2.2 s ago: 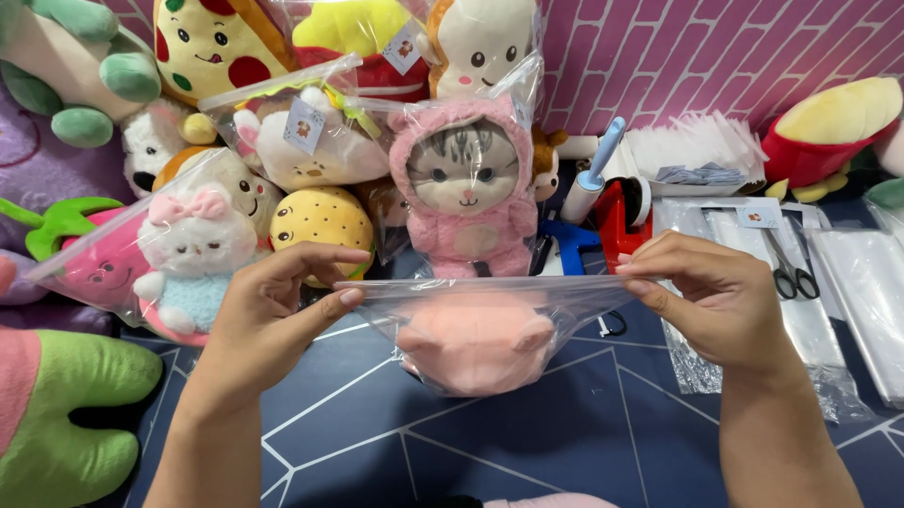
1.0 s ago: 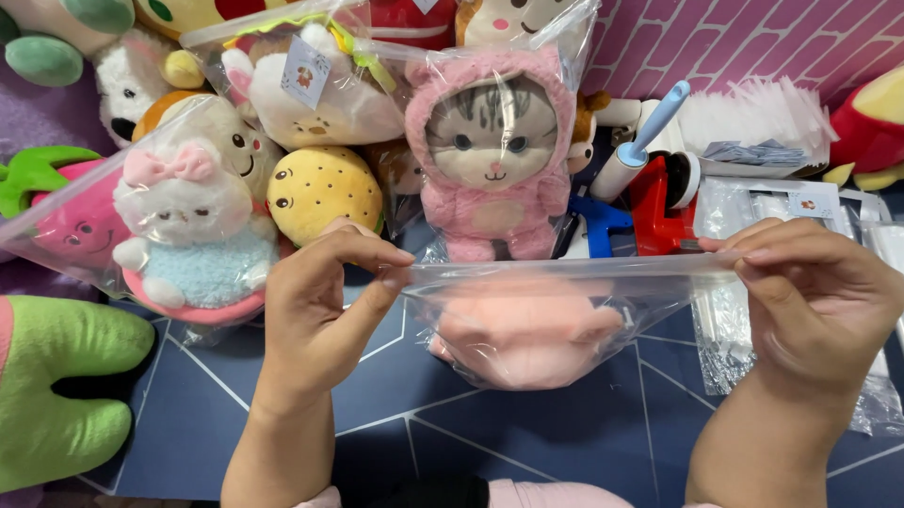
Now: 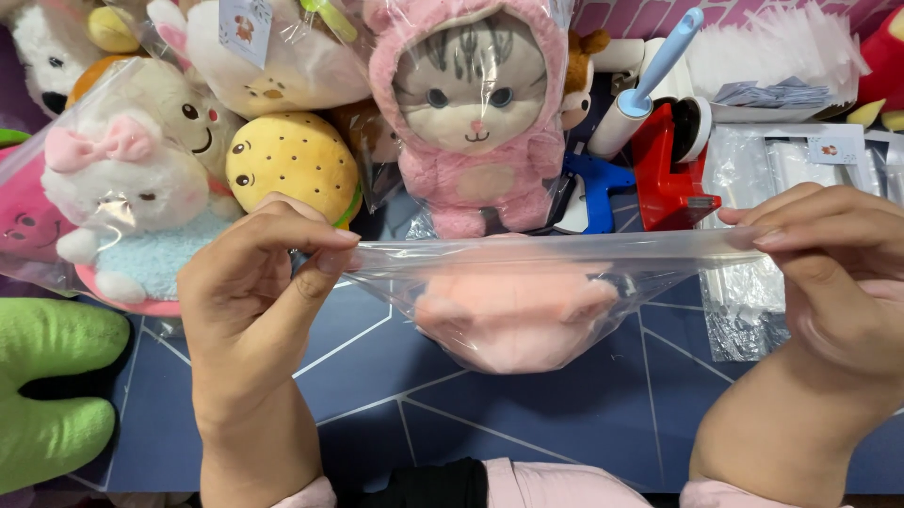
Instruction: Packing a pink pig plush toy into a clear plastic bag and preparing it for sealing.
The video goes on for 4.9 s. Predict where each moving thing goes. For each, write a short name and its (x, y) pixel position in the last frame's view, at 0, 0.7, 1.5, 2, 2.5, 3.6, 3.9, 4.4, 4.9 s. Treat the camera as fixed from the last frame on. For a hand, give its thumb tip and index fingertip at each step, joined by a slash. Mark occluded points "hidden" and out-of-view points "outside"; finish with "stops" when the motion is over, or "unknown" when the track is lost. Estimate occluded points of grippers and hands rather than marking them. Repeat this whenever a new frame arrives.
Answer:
left hand: (340, 248)/(345, 242) (336, 265)/(372, 269) (333, 279)/(357, 285) (331, 271)/(367, 264) (372, 260)/(372, 264) (353, 288)/(354, 269) (341, 277)/(365, 279) (339, 265)/(373, 253) (377, 272)/(380, 255)
right hand: (783, 238)/(764, 244) (777, 240)/(754, 248) (784, 253)/(763, 255) (765, 257)/(733, 247) (706, 265)/(701, 250) (743, 263)/(739, 239) (732, 250)/(707, 257) (701, 277)/(688, 231) (673, 277)/(674, 237)

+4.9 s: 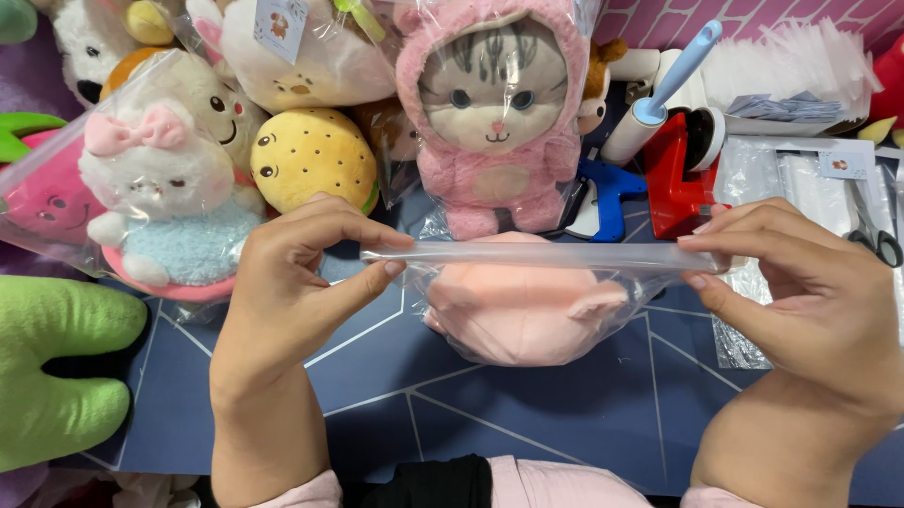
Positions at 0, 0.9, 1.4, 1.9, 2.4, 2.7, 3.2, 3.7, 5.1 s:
left hand: (402, 261)/(405, 245) (399, 253)/(399, 248) (389, 289)/(395, 254) (374, 263)/(391, 265) (365, 243)/(411, 247) (402, 275)/(413, 244) (400, 244)/(408, 227) (397, 238)/(400, 234) (394, 283)/(377, 303)
right hand: (685, 278)/(688, 239) (693, 265)/(690, 245) (716, 283)/(714, 260) (731, 255)/(721, 253) (713, 253)/(678, 233) (674, 284)/(667, 229) (662, 254)/(655, 229) (662, 248)/(658, 240) (686, 283)/(659, 277)

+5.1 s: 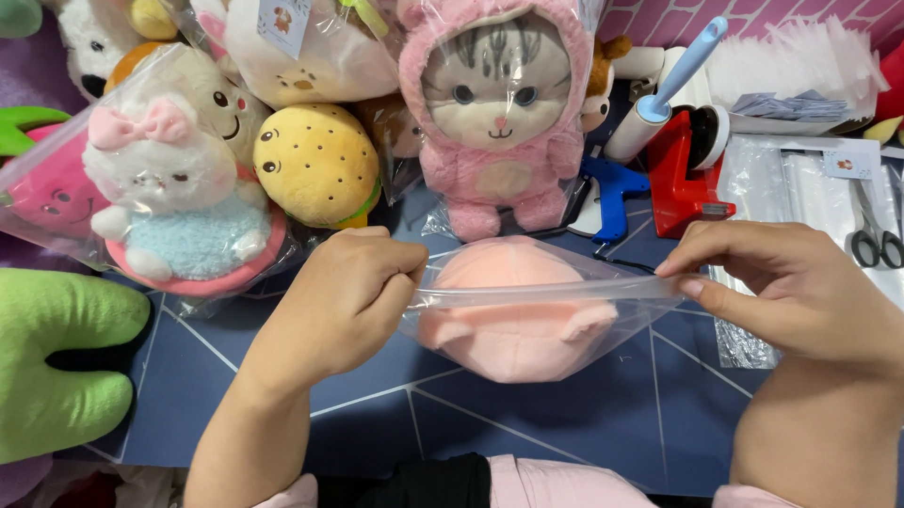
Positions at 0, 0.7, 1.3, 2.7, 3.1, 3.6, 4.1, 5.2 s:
pink pig plush in clear plastic bag: (516, 310) (504, 325) (504, 328) (498, 334) (497, 302) (504, 290) stops
left hand: (396, 279)/(378, 299) (446, 313)/(394, 344) (430, 319)/(425, 323) (450, 416)/(413, 401) (462, 410)/(419, 404) (470, 395)/(507, 388) (468, 394)/(515, 385) (478, 400)/(520, 386)
right hand: (689, 281)/(661, 275) (670, 294)/(622, 296) (628, 303)/(616, 309) (619, 370)/(622, 377) (617, 360)/(628, 365) (612, 321)/(617, 326) (617, 318)/(617, 311) (721, 201)/(718, 207)

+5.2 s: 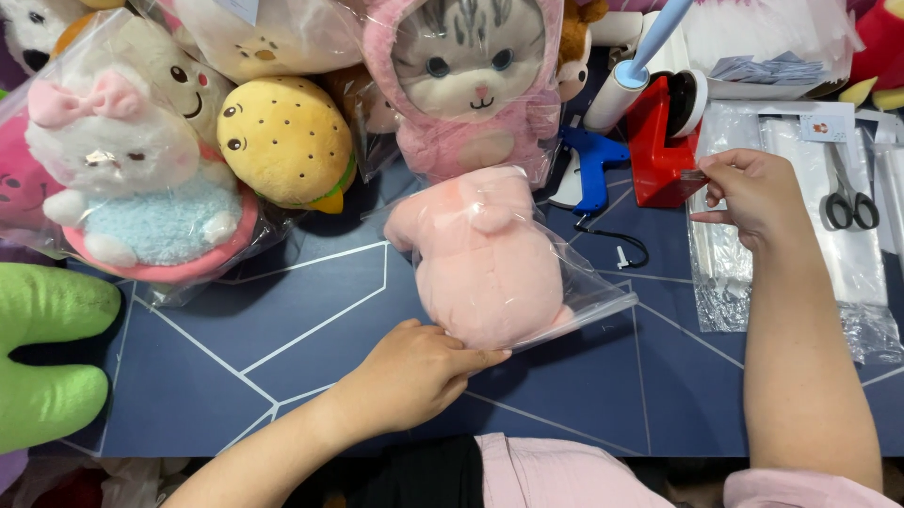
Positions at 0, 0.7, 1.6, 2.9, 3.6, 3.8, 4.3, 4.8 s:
right hand: (701, 163)/(698, 170) (704, 186)/(697, 193) (708, 191)/(703, 198) (629, 345)/(617, 344) (582, 326)/(577, 319) (579, 320)/(574, 312) (570, 305)/(583, 274) (706, 197)/(705, 199)

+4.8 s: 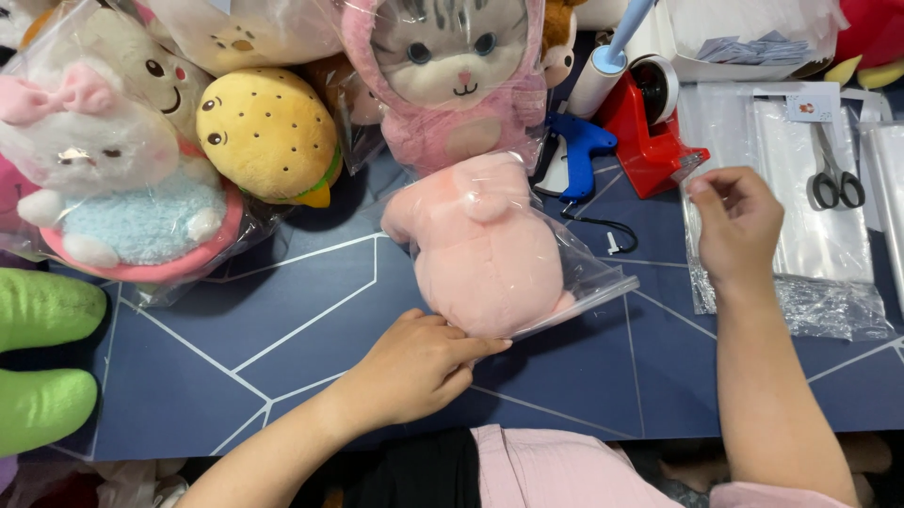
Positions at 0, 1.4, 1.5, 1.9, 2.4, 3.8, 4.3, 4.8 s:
small piece of clear tape: hidden hidden hidden (689, 160) (696, 167) (692, 176) (691, 176) (755, 178)
left hand: (463, 362)/(506, 346) (469, 373)/(447, 387) stops
right hand: (694, 180)/(693, 182) (701, 142)/(695, 156) (702, 144)/(696, 157) (705, 152)/(702, 158) (709, 162)/(707, 172) (697, 173)/(700, 183) (695, 172)/(697, 179) (761, 174)/(752, 180)

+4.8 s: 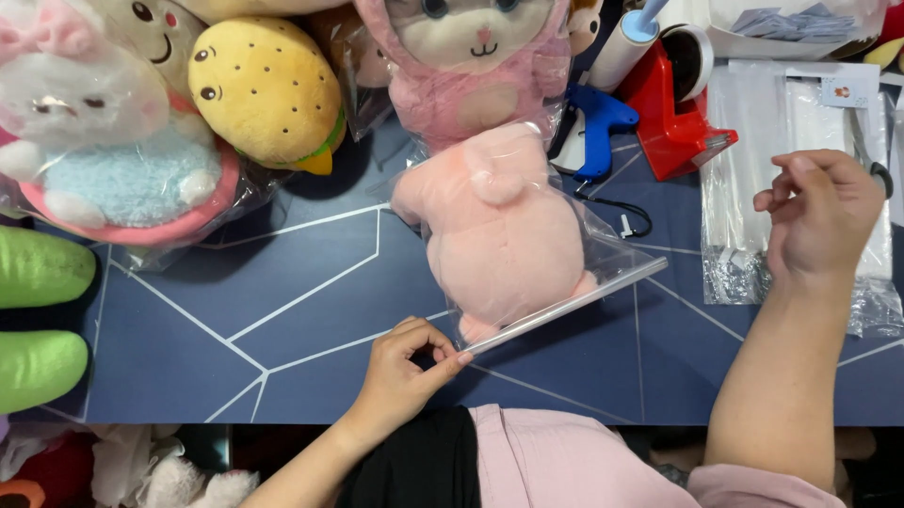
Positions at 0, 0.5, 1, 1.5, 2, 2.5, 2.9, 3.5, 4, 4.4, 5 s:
small piece of clear tape: (785, 164) (509, 353) (501, 342) (498, 336) (498, 330) (497, 329) (493, 328) (493, 326) (496, 326) (495, 328) (503, 326)
right hand: (793, 160)/(782, 165) (520, 360)/(516, 360) (507, 349)/(502, 340) (501, 344)/(502, 333) (500, 337)/(510, 325) (497, 333)/(512, 328) (496, 327)/(508, 327) (494, 322)/(508, 326) (496, 311)/(512, 329) (496, 312)/(516, 330) (544, 316)/(548, 321)

